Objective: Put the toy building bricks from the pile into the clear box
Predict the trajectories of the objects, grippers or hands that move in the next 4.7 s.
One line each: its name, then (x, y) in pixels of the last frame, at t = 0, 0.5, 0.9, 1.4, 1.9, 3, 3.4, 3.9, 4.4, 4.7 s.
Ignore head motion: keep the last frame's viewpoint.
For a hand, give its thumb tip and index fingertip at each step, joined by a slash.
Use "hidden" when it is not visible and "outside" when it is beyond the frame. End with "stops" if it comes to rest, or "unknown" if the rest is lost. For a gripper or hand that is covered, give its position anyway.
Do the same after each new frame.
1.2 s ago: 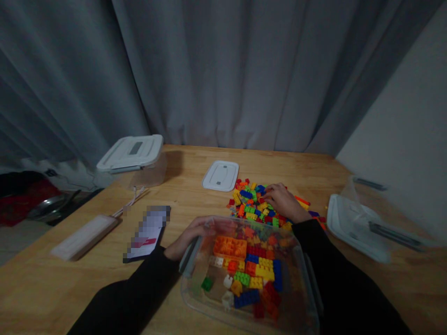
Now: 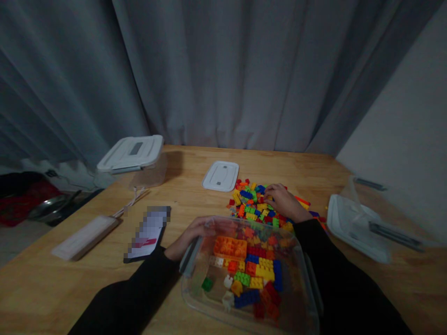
small red brick: hidden hidden hidden (247, 232) (247, 276) (211, 271) stops
right hand: (266, 199)/(265, 201) (265, 196)/(264, 198) (266, 194)/(263, 195) (253, 235)/(250, 236) (250, 278)/(250, 277) (259, 206)/(255, 207) (279, 195)/(276, 196) (276, 205)/(272, 206) stops

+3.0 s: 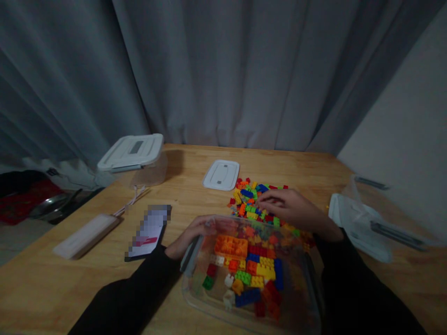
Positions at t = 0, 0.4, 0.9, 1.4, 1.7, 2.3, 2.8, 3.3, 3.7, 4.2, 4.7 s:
long lime green brick: hidden hidden hidden hidden hidden hidden hidden hidden hidden (282, 204) (259, 235)
right hand: (260, 205)/(256, 206) (281, 194)/(277, 195) (277, 204)/(273, 205) (276, 205)/(273, 206) (277, 205)/(273, 207) (278, 202)/(273, 205) (280, 203)/(273, 203) (278, 203)/(272, 202) (277, 203)/(270, 199) (274, 204)/(267, 199) (268, 243)/(254, 238)

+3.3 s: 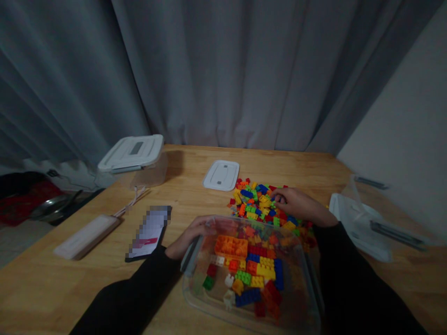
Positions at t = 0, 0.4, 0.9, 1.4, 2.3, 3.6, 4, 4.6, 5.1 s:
long lime green brick: hidden hidden (281, 204) (258, 235) (224, 275) (220, 275) (222, 278) (218, 282) (218, 282)
right hand: (278, 203)/(272, 202) (277, 203)/(270, 199) (274, 204)/(266, 199) (268, 243)/(253, 238) (238, 284)/(232, 293) (251, 312)/(216, 307) (245, 302)/(222, 300) unknown

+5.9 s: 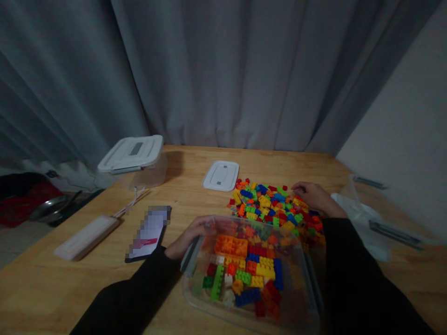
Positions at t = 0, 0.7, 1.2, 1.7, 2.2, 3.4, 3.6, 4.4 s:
right hand: (297, 189)/(292, 191) (306, 199)/(304, 199) (305, 199)/(302, 200) (306, 199)/(303, 199) (308, 196)/(304, 195) (306, 196)/(304, 197) (308, 194)/(305, 194) (306, 197)/(304, 198)

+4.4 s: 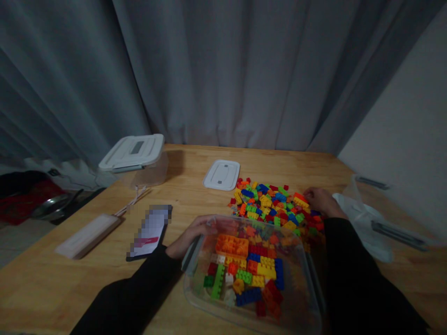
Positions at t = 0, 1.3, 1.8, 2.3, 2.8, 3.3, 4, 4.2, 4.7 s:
long orange brick: (301, 197) (299, 197) (299, 198) (299, 196) (298, 194) (298, 193) (293, 177) (275, 188) (253, 281)
right hand: (307, 197)/(305, 197) (305, 195)/(306, 193) (305, 198)/(305, 196) (306, 198)/(305, 197) (309, 193)/(307, 189) (299, 196)/(301, 194) (299, 178)/(299, 171) (287, 193)/(285, 185) (264, 280)/(258, 276)

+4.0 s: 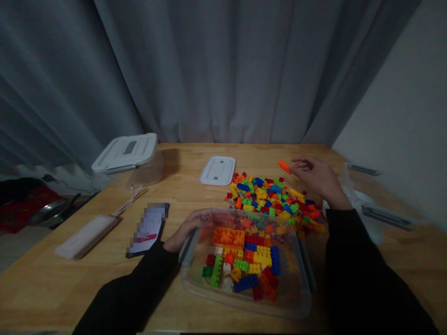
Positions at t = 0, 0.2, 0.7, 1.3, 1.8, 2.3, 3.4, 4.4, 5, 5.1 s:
long orange brick: (285, 167) (265, 178) (245, 267) (248, 282) (240, 287) stops
right hand: (290, 168)/(291, 162) (277, 182)/(275, 175) (256, 265)/(251, 262) (263, 277)/(257, 280) (253, 284)/(247, 291) (245, 257)/(240, 261) (308, 191)/(306, 191) (321, 188)/(319, 191) (323, 196)/(320, 194) (324, 197)/(320, 195)

